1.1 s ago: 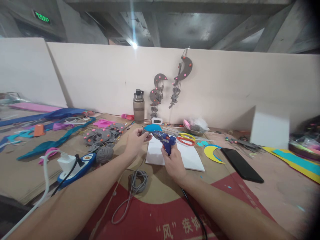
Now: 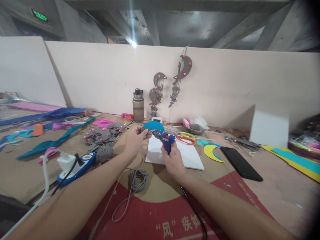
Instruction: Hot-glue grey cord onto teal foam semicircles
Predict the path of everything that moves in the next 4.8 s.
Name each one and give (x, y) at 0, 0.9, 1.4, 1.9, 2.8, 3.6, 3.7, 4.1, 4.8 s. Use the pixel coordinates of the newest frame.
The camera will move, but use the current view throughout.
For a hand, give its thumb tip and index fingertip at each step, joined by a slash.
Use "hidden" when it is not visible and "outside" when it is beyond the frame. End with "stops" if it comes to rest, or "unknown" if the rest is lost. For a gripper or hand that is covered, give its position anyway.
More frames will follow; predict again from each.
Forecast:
blue hot glue gun: (166, 139) (170, 139) (174, 144) stops
teal foam crescent: (154, 126) (153, 125) (154, 124) (148, 117) (151, 116) (154, 118) stops
left hand: (149, 130)/(147, 130) (149, 129)/(146, 129) (148, 130)/(147, 129) (143, 123)/(142, 123) (145, 121)/(142, 122) (143, 121)/(143, 123) (143, 121)/(143, 123) (142, 122)/(143, 123) (145, 122)/(141, 122)
right hand: (164, 146)/(165, 139) (170, 142)/(174, 145) (149, 135)/(153, 132) (146, 125)/(147, 127) (151, 124)/(150, 126) (154, 124)/(152, 125) (153, 124)/(152, 126) (151, 126)/(150, 127) (151, 124)/(149, 128)

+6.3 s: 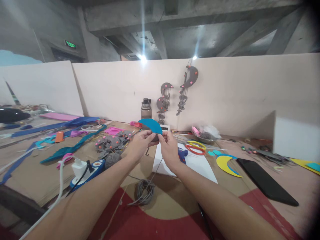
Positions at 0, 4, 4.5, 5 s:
teal foam crescent: (151, 125) hidden (147, 134) (144, 132)
coiled grey cord: (144, 192) (149, 202) (147, 194) (145, 193)
right hand: (160, 134)/(159, 135) (152, 151)/(150, 153) (174, 131)/(171, 130) (175, 133)/(174, 132)

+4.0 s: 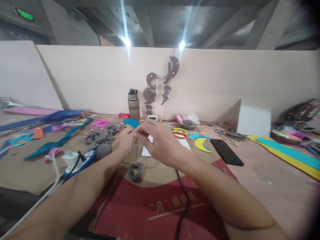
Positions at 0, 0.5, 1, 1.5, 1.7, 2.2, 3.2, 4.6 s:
teal foam crescent: hidden (134, 124) (132, 123) (132, 123) (132, 122) (137, 120) (140, 126) (140, 126)
right hand: (137, 135)/(136, 138) (156, 119)/(154, 119) (159, 121)/(159, 120) (157, 127)/(157, 128) (161, 137)/(168, 139) (164, 144)/(169, 145) (156, 143)/(154, 144) (156, 143)/(156, 141)

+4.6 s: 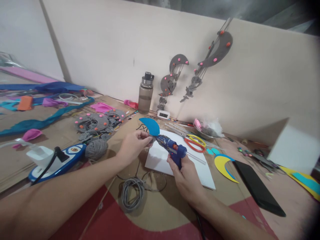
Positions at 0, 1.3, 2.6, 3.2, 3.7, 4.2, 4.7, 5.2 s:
blue hot glue gun: (171, 147) (171, 148) (176, 142) (187, 153) stops
right hand: (170, 157)/(168, 152) (169, 158)/(167, 151) (176, 150)/(175, 148) (168, 148)/(171, 142) (155, 137)/(160, 136) (162, 137)/(162, 139) (161, 138)/(160, 140) (160, 138)/(159, 140)

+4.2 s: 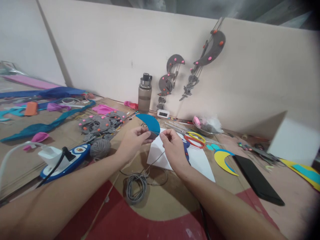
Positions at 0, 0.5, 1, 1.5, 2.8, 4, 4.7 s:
teal foam crescent: (150, 122) (149, 122) (149, 123) (149, 123) (153, 125) (165, 128) (158, 124)
left hand: (153, 133)/(151, 135) (151, 132)/(149, 135) (150, 134)/(150, 134) (150, 133)/(150, 133) (157, 140)/(154, 138) (157, 137)/(157, 138) (150, 131)/(149, 133)
right hand: (162, 134)/(162, 137) (161, 135)/(160, 137) (160, 135)/(159, 138) (159, 135)/(160, 138) (162, 136)/(161, 138) (158, 137)/(155, 138) (156, 139)/(154, 141)

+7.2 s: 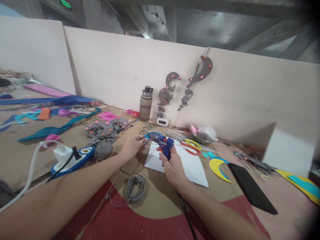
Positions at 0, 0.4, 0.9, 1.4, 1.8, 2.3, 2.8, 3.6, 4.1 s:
left hand: (150, 139)/(148, 142) (150, 139)/(148, 141) (150, 139)/(147, 141) (150, 141)/(148, 143) (151, 140)/(148, 143) (149, 139)/(147, 141) (149, 138)/(147, 140) (146, 134)/(145, 136) (147, 134)/(146, 135)
right hand: (161, 152)/(160, 146) (160, 151)/(159, 146) (159, 152)/(159, 147) (159, 153)/(159, 147) (159, 154)/(159, 148) (160, 153)/(160, 147) (160, 153)/(160, 146) (163, 152)/(163, 145) (173, 150)/(176, 153)

